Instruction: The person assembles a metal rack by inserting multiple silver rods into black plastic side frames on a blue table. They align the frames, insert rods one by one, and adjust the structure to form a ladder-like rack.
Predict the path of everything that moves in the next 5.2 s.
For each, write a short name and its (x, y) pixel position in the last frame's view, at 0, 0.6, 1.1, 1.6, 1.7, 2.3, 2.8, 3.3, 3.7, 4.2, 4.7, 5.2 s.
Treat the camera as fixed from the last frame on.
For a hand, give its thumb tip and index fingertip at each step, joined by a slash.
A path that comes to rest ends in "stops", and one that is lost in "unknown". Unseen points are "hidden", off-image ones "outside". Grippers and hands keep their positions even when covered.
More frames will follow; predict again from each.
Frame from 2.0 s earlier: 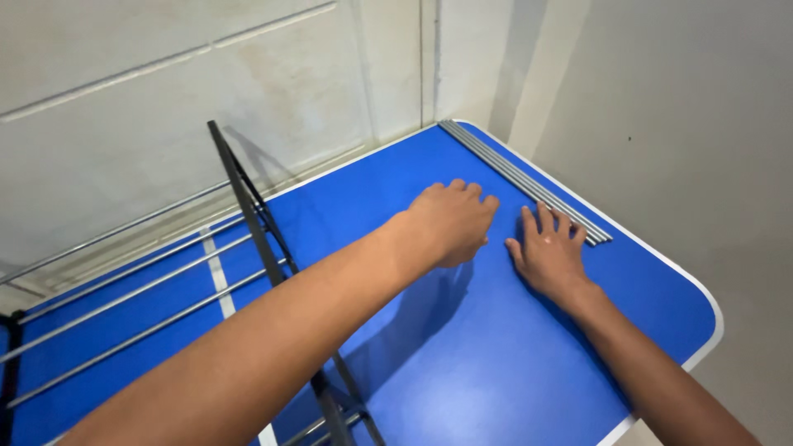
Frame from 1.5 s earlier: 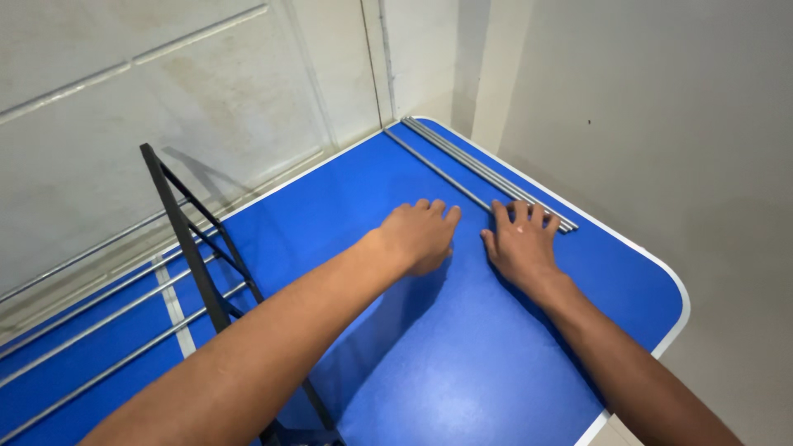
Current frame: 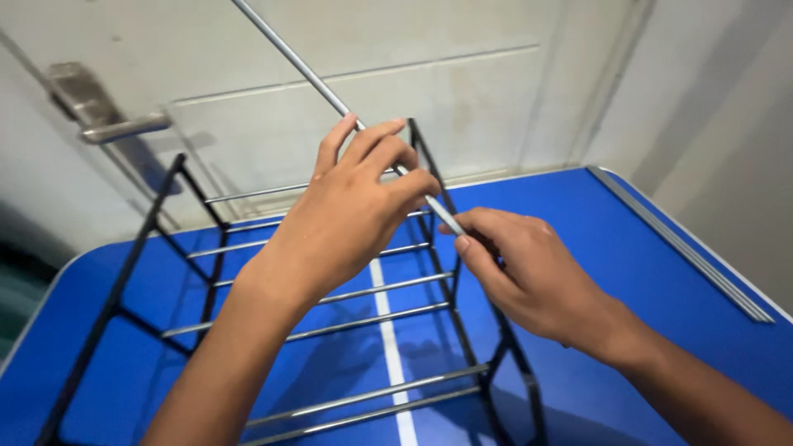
silver metal rod: (403, 173) (347, 263) (374, 293) (328, 255) (319, 260) (301, 319) (305, 356) (308, 371) (309, 393) (311, 392) (307, 390) (313, 386)
silver metal rod: (320, 301) (320, 301) (323, 312) (332, 321) (329, 324) (295, 327) stops
black plastic side frame: (130, 310) (130, 310) (130, 310) (130, 310) (130, 310) (100, 351) (114, 344) (106, 338) (102, 340) (110, 337) (110, 335) (114, 332)
left hand: (413, 203)/(429, 190) (310, 258)/(304, 223) (321, 319)/(313, 308) (316, 334)/(328, 319) (312, 338)/(326, 322) outside/(75, 432) outside/(49, 423) outside/(39, 421) outside/(32, 427) outside/(42, 433) outside/(41, 433) outside/(45, 429)
right hand: (460, 240)/(452, 226) (357, 271)/(363, 269) (370, 296)/(376, 286) (327, 258)/(323, 249) (313, 261)/(318, 257) (309, 324)/(321, 324) (319, 356)/(320, 344) (322, 372)/(332, 377) (316, 395)/(328, 397) (313, 396)/(325, 397) (315, 390)/(323, 396) (323, 388)/(329, 391)

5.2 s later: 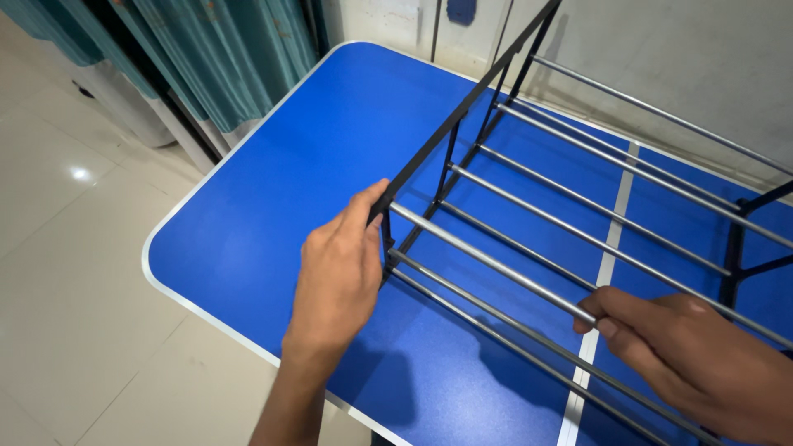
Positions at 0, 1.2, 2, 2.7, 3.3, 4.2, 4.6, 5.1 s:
silver metal rod: (585, 317) (572, 316) (570, 321) (570, 321) (570, 321) (570, 321) (570, 321) (658, 331)
silver metal rod: (545, 342) (545, 342) (534, 356) (544, 340) (545, 342) (594, 344) (556, 342) (579, 346)
black plastic side frame: (766, 266) (766, 266) (766, 266) (766, 266) (766, 266) (766, 266) outside hidden
left hand: (377, 219)/(381, 180) (379, 256)/(391, 220) (388, 253)/(398, 241) (392, 257)/(400, 247) (393, 261)/(406, 246) (610, 420)/(664, 401) (601, 398)/(647, 380) outside
right hand: (600, 329)/(585, 329) (547, 288)/(552, 316) (524, 348)/(520, 339) (528, 336)/(538, 343) (525, 334)/(516, 326) outside outside outside

